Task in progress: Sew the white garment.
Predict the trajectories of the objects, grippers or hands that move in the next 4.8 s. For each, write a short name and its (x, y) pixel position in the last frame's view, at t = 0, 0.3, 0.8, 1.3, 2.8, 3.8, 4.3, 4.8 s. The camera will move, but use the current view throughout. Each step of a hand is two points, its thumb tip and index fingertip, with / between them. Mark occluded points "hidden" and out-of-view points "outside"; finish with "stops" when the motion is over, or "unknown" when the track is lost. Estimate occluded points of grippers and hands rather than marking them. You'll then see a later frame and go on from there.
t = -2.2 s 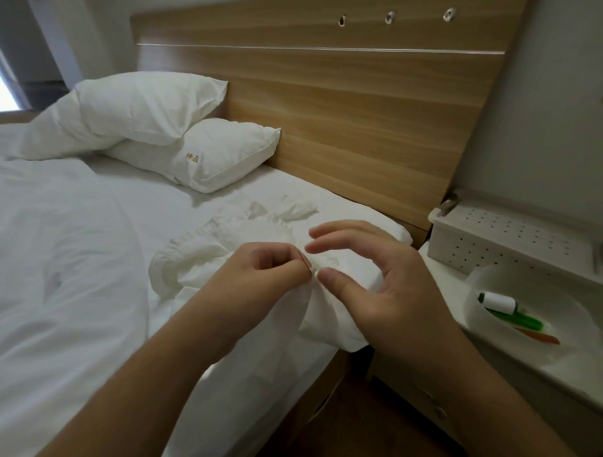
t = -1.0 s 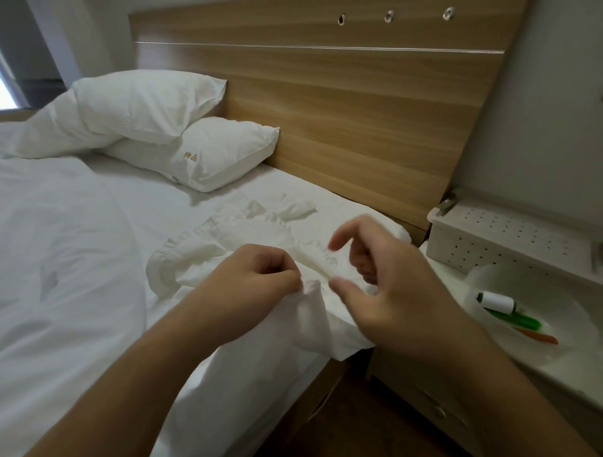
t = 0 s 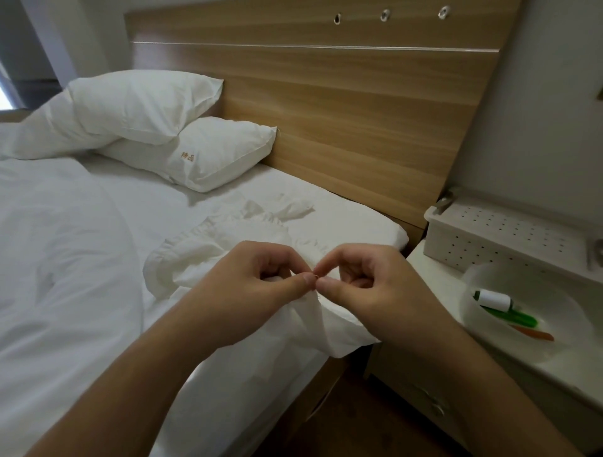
white ruffled garment: (281, 320) (280, 321) (279, 321) (279, 319) (277, 317) (274, 309) stops
sewing needle with white thread: (330, 274) (356, 261) (328, 277) (373, 256) (323, 270) (347, 247) (315, 263) (312, 267)
left hand: (313, 273)/(318, 286) (313, 279)/(315, 291) (315, 278)/(315, 289) (308, 278)/(311, 288) (301, 271)/(310, 257) (302, 268)/(303, 274) (301, 263)/(308, 267) (302, 262)/(309, 268)
right hand: (315, 278)/(314, 276) (341, 261)/(339, 268) (311, 279)/(309, 281) (356, 263)/(357, 273) (311, 268)/(305, 279) (333, 261)/(326, 245) (324, 265)/(325, 278) (320, 270)/(324, 283)

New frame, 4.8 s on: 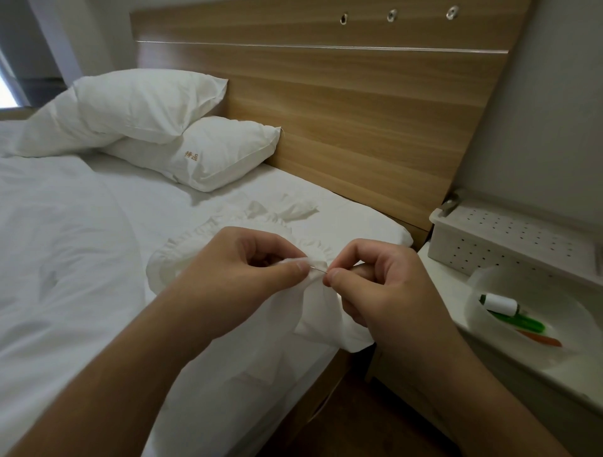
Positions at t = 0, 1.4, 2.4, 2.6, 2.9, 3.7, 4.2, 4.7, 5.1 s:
white ruffled garment: (278, 311) (281, 317) (281, 318) (280, 319) (279, 319) (279, 318) (277, 313) (280, 316) (284, 322)
sewing needle with white thread: (318, 269) (321, 276) (322, 276) (321, 277) (322, 277) (319, 270) (318, 264) (303, 253) (311, 264)
left hand: (309, 263)/(316, 270) (304, 267)/(309, 279) (301, 269)/(305, 282) (302, 269)/(306, 282) (304, 269)/(307, 284) (322, 268)/(325, 281) (312, 256)/(315, 276) (305, 259)/(308, 280) (316, 280)/(316, 293)
right hand: (327, 272)/(330, 285) (327, 275)/(326, 285) (331, 279)/(327, 287) (327, 282)/(329, 291) (334, 284)/(332, 292) (314, 274)/(309, 265) (328, 272)/(326, 286) (330, 261)/(327, 246) (319, 272)/(314, 275)

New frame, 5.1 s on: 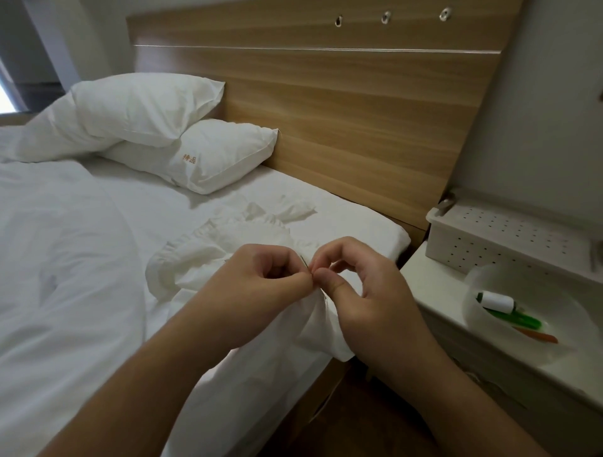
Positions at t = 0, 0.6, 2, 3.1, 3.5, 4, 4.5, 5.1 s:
sewing needle with white thread: (307, 265) (314, 268) (399, 242) (393, 251) (391, 252) (339, 268) (354, 243) (348, 262)
left hand: (312, 281)/(313, 293) (317, 278)/(319, 290) (315, 275)/(321, 289) (311, 273)/(313, 292) (302, 270)/(310, 285) (305, 265)/(310, 269) (304, 268)/(304, 245) (287, 285)/(293, 270)
right hand: (315, 272)/(310, 276) (324, 264)/(312, 270) (382, 262)/(373, 239) (375, 256)/(372, 263) (386, 255)/(385, 248) (318, 267)/(318, 275) (352, 241)/(332, 240) (326, 265)/(326, 272)

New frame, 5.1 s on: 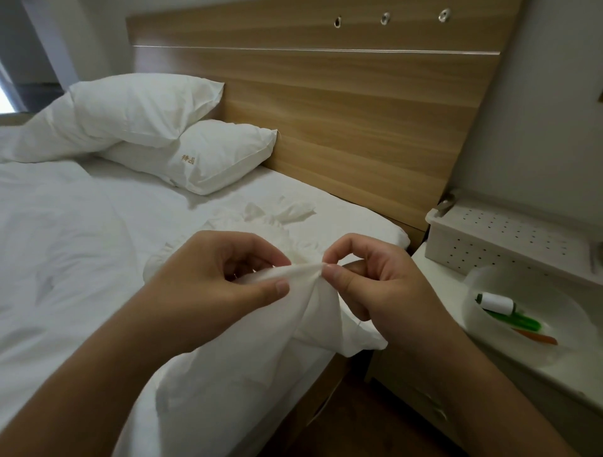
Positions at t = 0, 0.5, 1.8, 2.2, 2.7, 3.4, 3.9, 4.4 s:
sewing needle with white thread: (347, 263) (342, 263) (360, 253) (358, 255) (352, 259) (337, 245) (316, 275) (315, 276)
left hand: (286, 286)/(291, 271) (290, 271)/(293, 261) (288, 273)/(295, 272) (287, 272)/(291, 275) (313, 280)/(306, 297) (295, 266)/(306, 279) stops
right hand: (325, 266)/(324, 273) (315, 260)/(305, 268) (312, 274)/(315, 281) (314, 275)/(315, 281) (309, 280)/(310, 289) (342, 258)/(316, 246) (326, 278)/(331, 289) (326, 279)/(328, 286)

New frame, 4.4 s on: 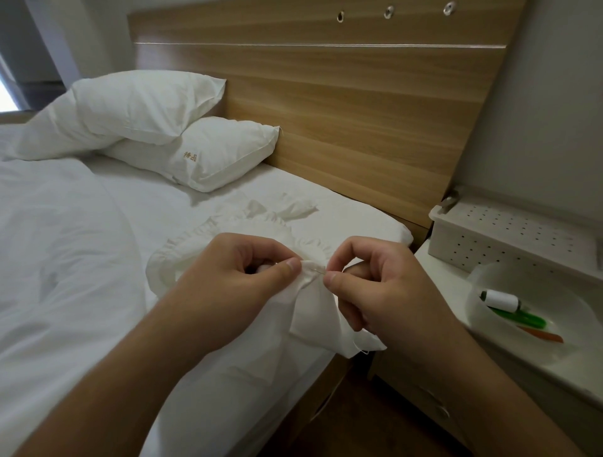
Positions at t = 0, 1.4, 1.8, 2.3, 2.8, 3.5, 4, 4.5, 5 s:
white ruffled garment: (279, 316) (284, 318) (284, 322) (283, 321) (282, 326) (284, 326) (285, 328) (285, 315) (286, 318)
sewing needle with white thread: (318, 272) (317, 278) (315, 281) (318, 282) (319, 287) (325, 288) (326, 284) (326, 270) (319, 268)
left hand: (296, 259)/(309, 270) (300, 266)/(306, 282) (304, 270)/(306, 288) (300, 269)/(301, 291) (303, 272)/(300, 296) (313, 274)/(317, 295) (322, 272)/(321, 298) (311, 259)/(313, 286) (308, 264)/(320, 285)
right hand: (329, 275)/(331, 282) (324, 280)/(324, 289) (321, 283)/(323, 290) (324, 286)/(326, 293) (328, 295)/(325, 299) (330, 293)/(325, 296) (321, 287)/(316, 273) (339, 279)/(337, 280) (325, 268)/(319, 264)

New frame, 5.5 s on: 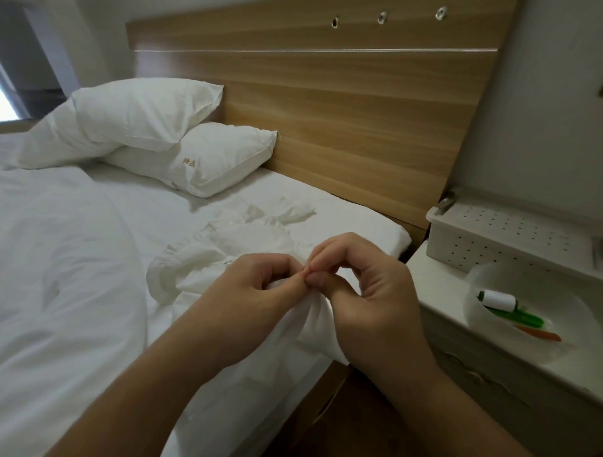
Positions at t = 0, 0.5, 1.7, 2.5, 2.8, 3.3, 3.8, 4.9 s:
sewing needle with white thread: (307, 269) (402, 191) (332, 275) (333, 279) (359, 264) (364, 268) (329, 272) (342, 243)
left hand: (317, 270)/(319, 297) (293, 279)/(296, 302) (314, 281)/(318, 296) (313, 279)/(315, 294) (308, 277)/(310, 292) (287, 270)/(304, 268) (293, 275)/(309, 266) (303, 277)/(309, 279)
right hand: (315, 277)/(312, 275) (387, 212)/(380, 215) (315, 280)/(311, 271) (315, 285)/(313, 283) (341, 267)/(344, 274) (360, 275)/(355, 283) (309, 275)/(299, 286) (339, 259)/(329, 261)

